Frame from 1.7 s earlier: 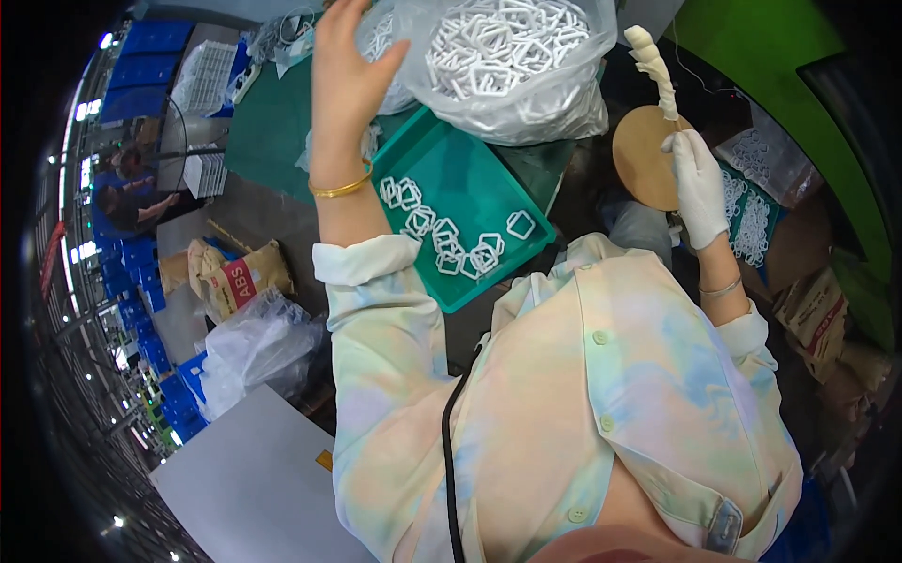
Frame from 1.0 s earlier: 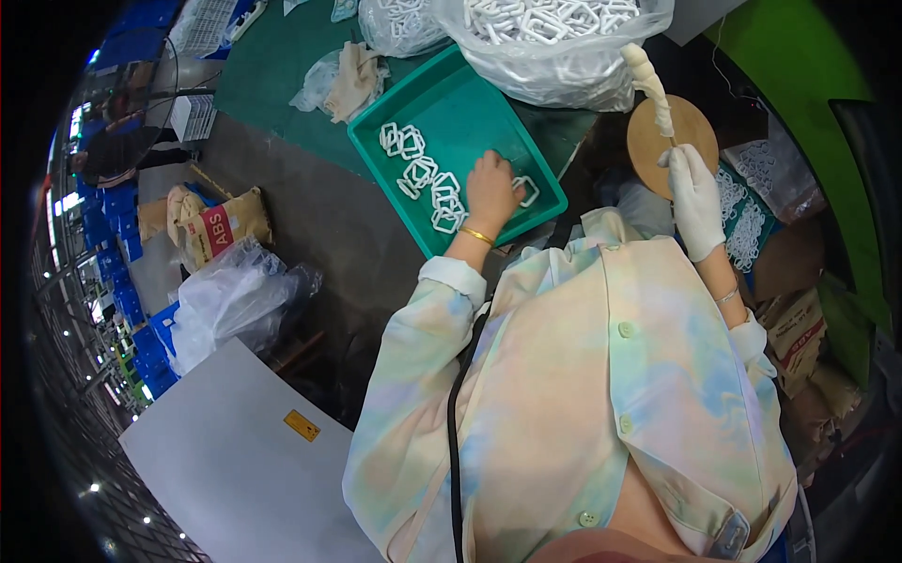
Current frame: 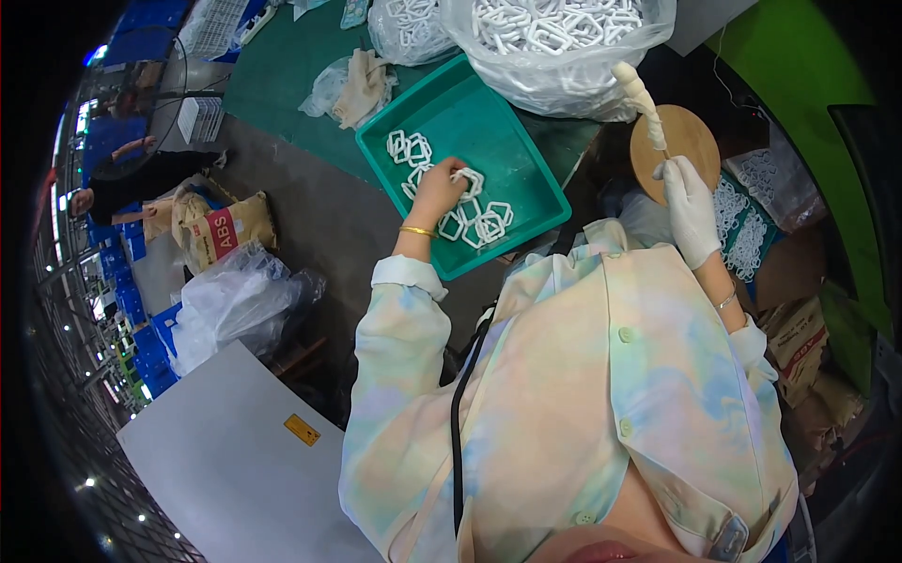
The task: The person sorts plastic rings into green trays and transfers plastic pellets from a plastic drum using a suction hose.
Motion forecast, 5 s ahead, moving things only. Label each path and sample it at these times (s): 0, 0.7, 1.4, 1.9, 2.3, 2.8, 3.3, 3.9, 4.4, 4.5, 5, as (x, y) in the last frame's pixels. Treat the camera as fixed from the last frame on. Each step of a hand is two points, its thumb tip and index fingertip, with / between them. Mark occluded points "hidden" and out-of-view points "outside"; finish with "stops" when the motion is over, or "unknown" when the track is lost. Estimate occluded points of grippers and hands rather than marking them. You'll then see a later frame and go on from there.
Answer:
stick wrapped in cream cloth: (650, 113) (645, 115) (554, 108) (530, 96) (519, 150) (569, 52) (516, 86) (556, 89) (584, 72) (585, 75) (546, 73)
bunch of white plastic rings: (465, 183) (486, 173) (497, 140) (556, 153) (506, 141) (538, 156) (535, 142) (518, 124) (495, 126) (488, 133) (472, 178)
left hand: (465, 181)/(462, 171) (484, 178)/(482, 166) (495, 141)/(498, 118) (540, 154)/(534, 122) (501, 130)/(514, 122) (534, 126)/(553, 114) (535, 128)/(544, 101) (507, 127)/(508, 90) (486, 127)/(497, 88) (495, 128)/(503, 91) (504, 148)/(507, 109)
right hand: (668, 166)/(662, 178) (667, 164)/(659, 177) (581, 161)/(583, 162) (554, 172)/(567, 158) (577, 178)/(577, 176) (573, 141)/(585, 123) (545, 168)/(574, 135) (611, 144)/(610, 150) (624, 135)/(621, 139) (629, 136)/(624, 144) (597, 127)/(595, 141)

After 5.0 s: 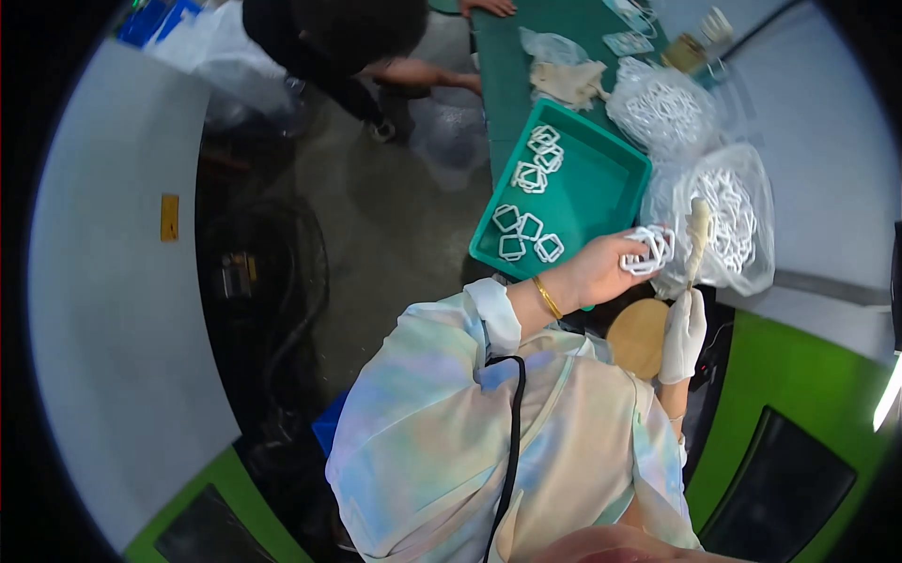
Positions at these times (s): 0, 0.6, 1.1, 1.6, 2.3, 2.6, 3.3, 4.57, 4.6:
stick wrapped in cream cloth: (696, 242) (630, 192) (628, 185) (637, 193) (656, 203) (673, 218) (728, 282) (739, 308) (739, 309)
bunch of white plastic rings: (647, 251) (611, 244) (607, 244) (612, 251) (626, 250) (618, 229) (653, 188) (746, 181) (746, 181)
left hand: (646, 247)/(665, 232) (613, 240)/(623, 226) (607, 238)/(620, 227) (612, 241)/(626, 236) (622, 252)/(629, 239) (614, 229)/(631, 214) (670, 186)/(677, 162) (753, 185)/(763, 177) (753, 185)/(763, 178)
right hand: (683, 293)/(671, 297) (615, 256)/(622, 237) (617, 241)/(613, 245) (624, 246)/(620, 249) (631, 257)/(632, 250) (648, 271)/(649, 256) (694, 313)/(688, 303) (711, 330)/(706, 318) (711, 331)/(706, 319)

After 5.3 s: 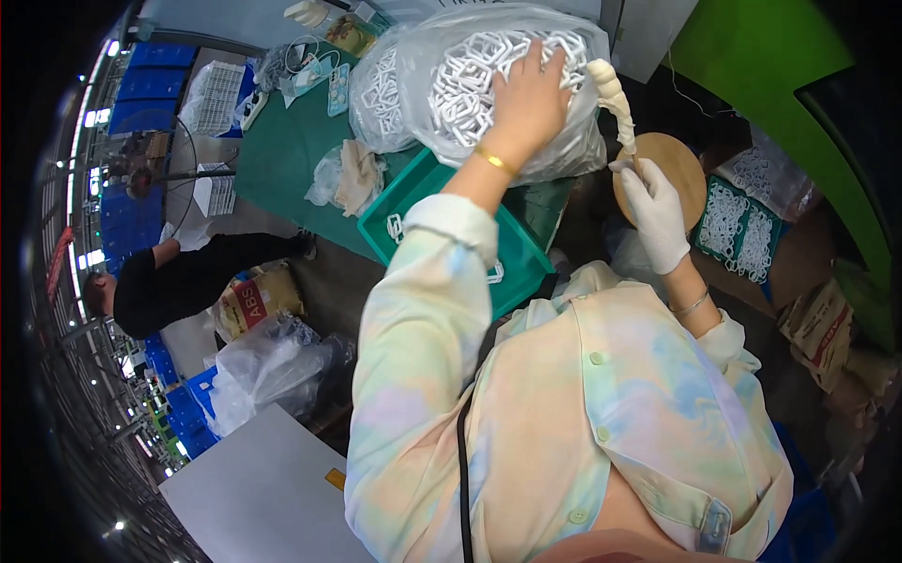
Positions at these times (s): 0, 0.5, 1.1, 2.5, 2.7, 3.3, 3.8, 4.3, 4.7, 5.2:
stick wrapped in cream cloth: (619, 111) (621, 113) (616, 117) (629, 122) (630, 126) (634, 126) (625, 122) stops
left hand: (559, 89)/(549, 55) (539, 105)/(535, 67) (497, 96)/(485, 64) (401, 141)/(393, 133) (404, 129)/(394, 121) (396, 103)/(386, 111) (398, 106)/(391, 110) (382, 118)/(377, 118) stops

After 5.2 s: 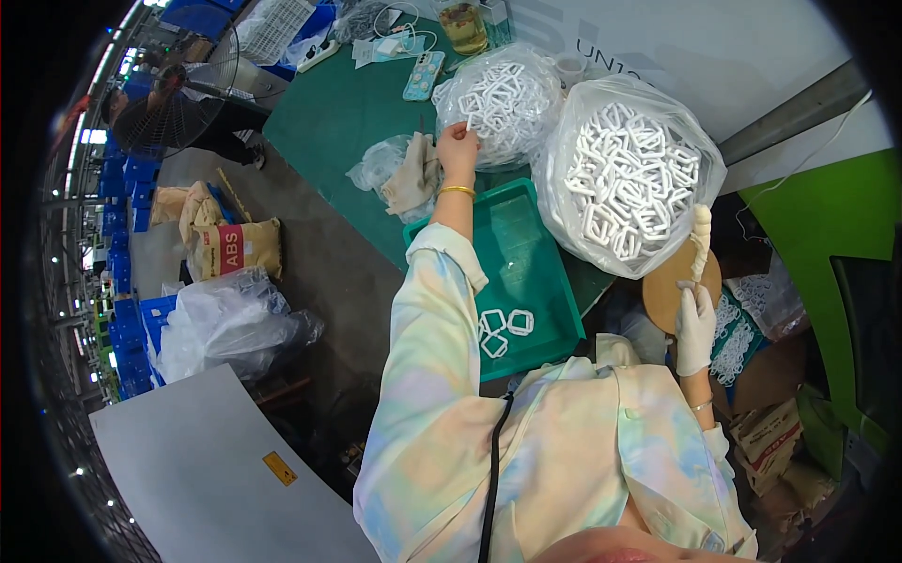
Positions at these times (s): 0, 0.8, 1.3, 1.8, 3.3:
stick wrapped in cream cloth: (700, 245) (700, 243) (707, 249) (709, 250) (644, 265)
small bunch of white plastic rings: hidden (503, 102) (492, 95) (476, 108) (504, 300)
left hand: (473, 130)/(468, 125) (500, 109)/(499, 102) (491, 95)/(488, 90) (481, 114)/(470, 98) (475, 264)/(463, 253)
right hand: (687, 291)/(679, 286) (686, 287)/(678, 283) (688, 288)/(679, 285) (689, 288)/(681, 284) (638, 313)/(629, 305)

